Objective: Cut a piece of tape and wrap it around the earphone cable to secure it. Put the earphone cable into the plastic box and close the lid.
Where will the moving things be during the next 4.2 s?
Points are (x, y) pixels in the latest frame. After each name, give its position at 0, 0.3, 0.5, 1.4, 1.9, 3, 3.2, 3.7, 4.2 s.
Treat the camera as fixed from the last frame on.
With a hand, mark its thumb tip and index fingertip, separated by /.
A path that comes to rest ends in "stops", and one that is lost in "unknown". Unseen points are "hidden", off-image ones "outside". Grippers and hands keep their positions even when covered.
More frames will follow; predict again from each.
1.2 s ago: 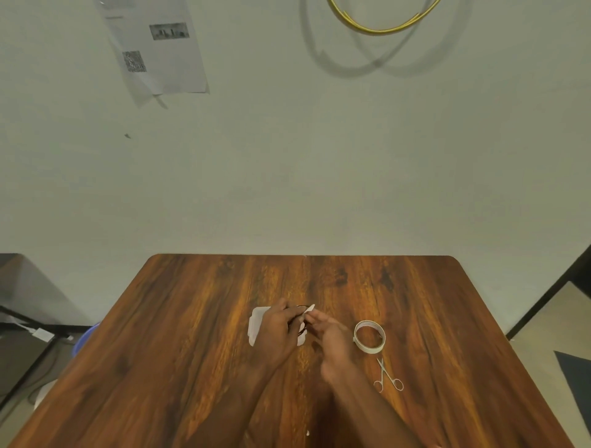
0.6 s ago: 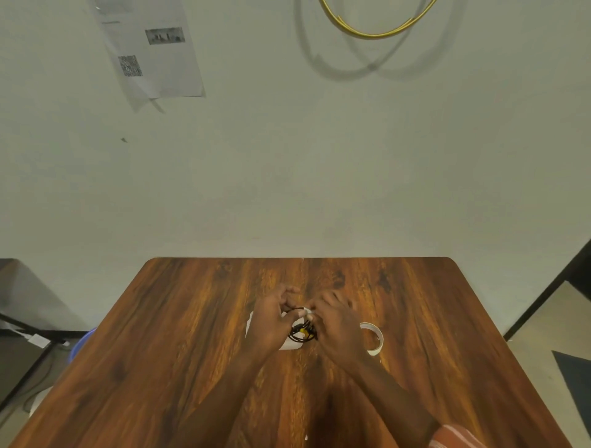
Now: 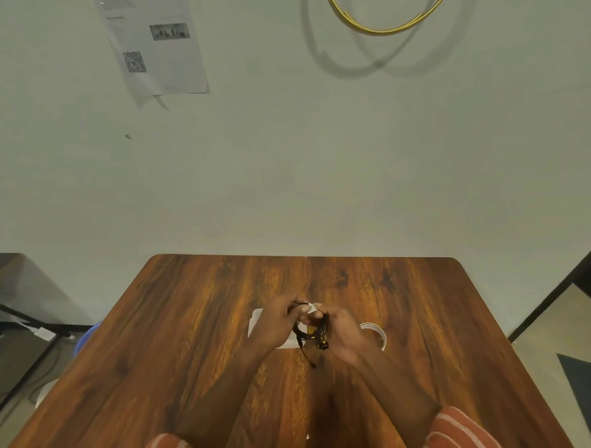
coiled black earphone cable with tape strip: (311, 330) (312, 316) (306, 324) (336, 366) (333, 344) (301, 357) stops
clear plastic box: (278, 332) (278, 330) (277, 327) (308, 358) (305, 356) (305, 356) (305, 356) (309, 362) (310, 359)
clear plastic lid: (278, 327) (277, 324) (276, 322) (308, 350) (250, 333) (241, 352) (253, 346) (308, 348) (311, 352)
left hand: (304, 302)/(308, 307) (251, 302)/(255, 307) (267, 324)/(269, 329) (280, 349)/(277, 348) (224, 354)/(220, 353) (213, 368)/(212, 367) (227, 359)/(226, 359) (281, 345)/(283, 342) (283, 361)/(284, 368)
right hand: (314, 308)/(312, 319) (317, 311)/(319, 313) (312, 318)/(315, 320) (346, 358)/(335, 364) (339, 334)/(329, 338) (308, 344)/(309, 343) (311, 352)/(303, 344) (328, 364)/(338, 344) (336, 369)/(333, 354)

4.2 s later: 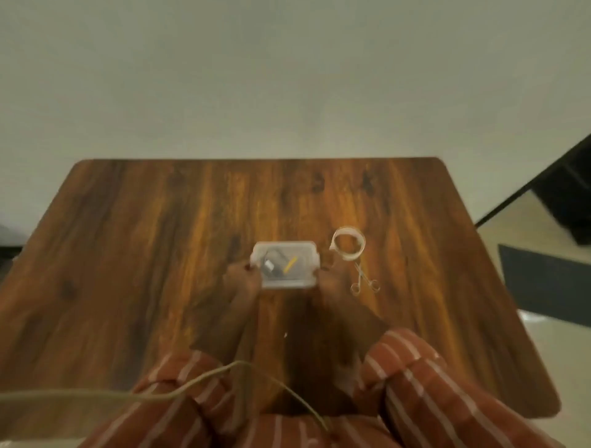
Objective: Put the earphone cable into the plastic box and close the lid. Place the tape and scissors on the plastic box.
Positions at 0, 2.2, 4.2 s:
white tape roll: (348, 243) (277, 251) (274, 256)
left hand: (255, 272)/(257, 278) (229, 278)/(231, 270) (242, 258)/(244, 256)
right hand: (312, 276)/(310, 262) (287, 265)/(285, 256) (335, 253)/(340, 258)

